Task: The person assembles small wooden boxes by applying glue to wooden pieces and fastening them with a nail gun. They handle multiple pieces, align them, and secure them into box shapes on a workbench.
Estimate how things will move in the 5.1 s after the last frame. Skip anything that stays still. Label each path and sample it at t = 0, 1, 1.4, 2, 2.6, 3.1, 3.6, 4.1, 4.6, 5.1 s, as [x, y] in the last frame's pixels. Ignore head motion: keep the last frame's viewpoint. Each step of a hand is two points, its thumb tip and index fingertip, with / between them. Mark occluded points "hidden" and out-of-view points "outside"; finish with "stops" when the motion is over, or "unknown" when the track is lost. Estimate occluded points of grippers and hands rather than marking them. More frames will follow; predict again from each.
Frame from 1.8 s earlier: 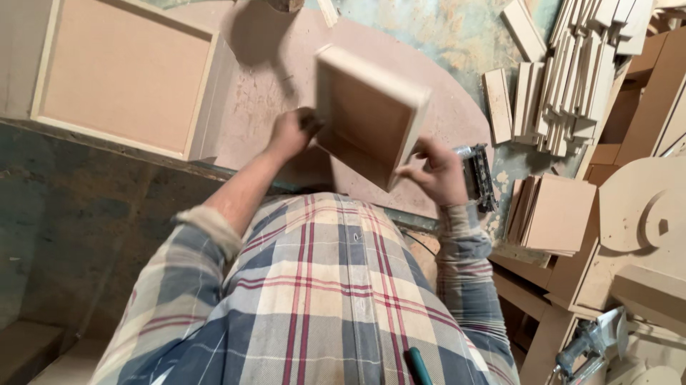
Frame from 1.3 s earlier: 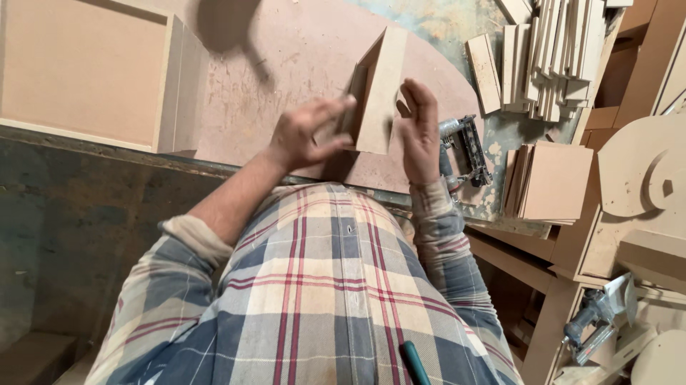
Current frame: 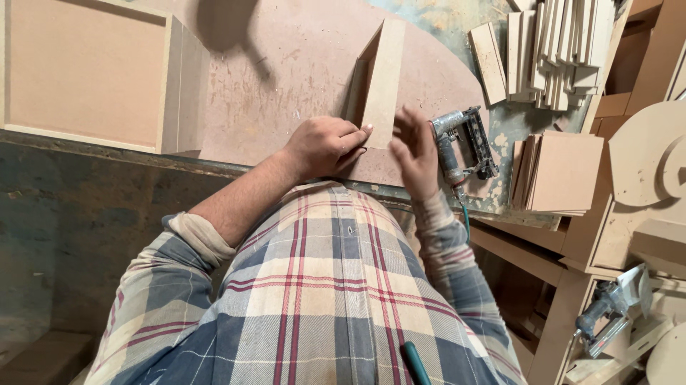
small wooden box: [375, 86] [374, 80] [372, 85] [364, 80] [361, 82] [360, 84] [363, 81] stops
pneumatic nail gun with red cap: [462, 144] [458, 141] [442, 156] [449, 174] [426, 161] [424, 158] [413, 158] [396, 159] [379, 159] [383, 160]
right hand: [395, 138]/[406, 104] [420, 154]/[446, 132] [434, 162]/[450, 154] [462, 180]/[455, 196] [442, 165]/[443, 186] [445, 161]/[446, 187] [438, 163]/[441, 189] [430, 163]/[430, 181] [422, 163]/[425, 177] [434, 163]/[435, 183]

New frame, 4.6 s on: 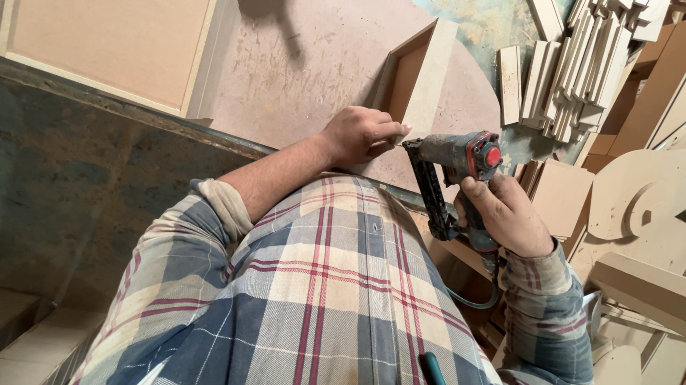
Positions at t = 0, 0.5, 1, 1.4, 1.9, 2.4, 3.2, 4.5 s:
small wooden box: [416, 81] [419, 81] [387, 77] [384, 82] [392, 92] [357, 78] [364, 72] [355, 69]
pneumatic nail gun with red cap: [453, 171] [458, 172] [477, 152] [479, 161] stops
wooden side strip: hidden hidden hidden hidden hidden [404, 102] [460, 101] [403, 73]
left hand: [400, 138]/[404, 134] [403, 145]/[407, 136] [375, 137]/[361, 109] [357, 121]/[338, 77] [340, 128]/[346, 104] [350, 139]/[342, 108] [360, 134]/[343, 134] [354, 140]/[343, 127]
right hand: [467, 178]/[463, 192] [475, 180]/[468, 199] [453, 161]/[477, 156] [414, 139]/[412, 128] [418, 147]/[432, 131] [410, 121]/[419, 121] [458, 132]/[446, 114] [415, 119]/[423, 79]

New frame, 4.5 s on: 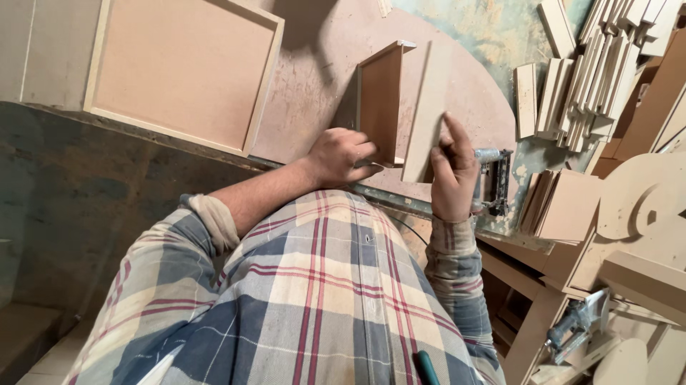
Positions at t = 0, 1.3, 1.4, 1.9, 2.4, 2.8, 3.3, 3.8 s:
small wooden box: [381, 105] [381, 103] [381, 102] [382, 112] [383, 115] [387, 105] [402, 119] [408, 116]
wooden side strip: [427, 111] [404, 100] [403, 98] [405, 101] [404, 111] [399, 103] [412, 117] [416, 114]
left hand: [376, 169]/[366, 156] [376, 69]/[376, 37] [383, 59]/[386, 30] [391, 53]/[393, 47] [396, 54]/[396, 50] [383, 102]/[379, 76] [390, 176]/[394, 159] [394, 174]/[396, 161]
right hand: [435, 153]/[445, 118] [391, 137]/[416, 109] [391, 136]/[415, 108] [389, 132]/[413, 105] [399, 162]/[410, 138] [404, 169]/[414, 146] [417, 176]/[420, 165] [420, 172]/[424, 167]

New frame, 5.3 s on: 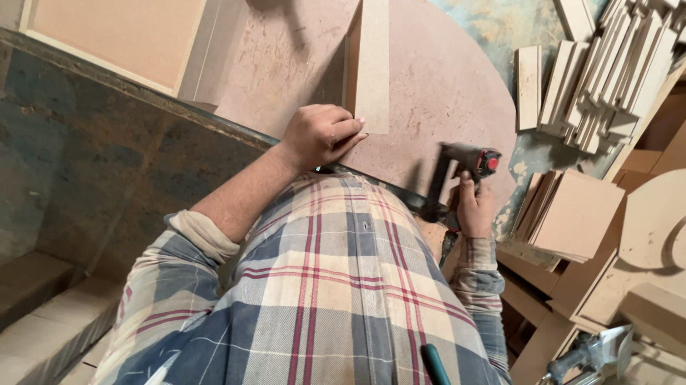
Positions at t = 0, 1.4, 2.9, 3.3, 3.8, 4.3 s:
small wooden box: [367, 62] [358, 68] [356, 66] [322, 72] [386, 94] [394, 81]
pneumatic nail gun with red cap: [461, 174] [418, 164] [417, 166] [457, 154] [463, 171] [463, 171]
wooden side strip: [374, 62] [375, 67] [373, 65] [308, 54] [393, 93] [404, 78]
left hand: [361, 136]/[355, 131] [355, 140]/[362, 125] [351, 131]/[364, 108] [333, 113]/[294, 39] [390, 98]/[422, 97] [375, 152]/[382, 115]
right hand: [461, 175]/[455, 173] [437, 171]/[432, 191] [443, 168]/[434, 192] [437, 165]/[464, 157] [393, 153]/[400, 128] [389, 150]/[406, 126]

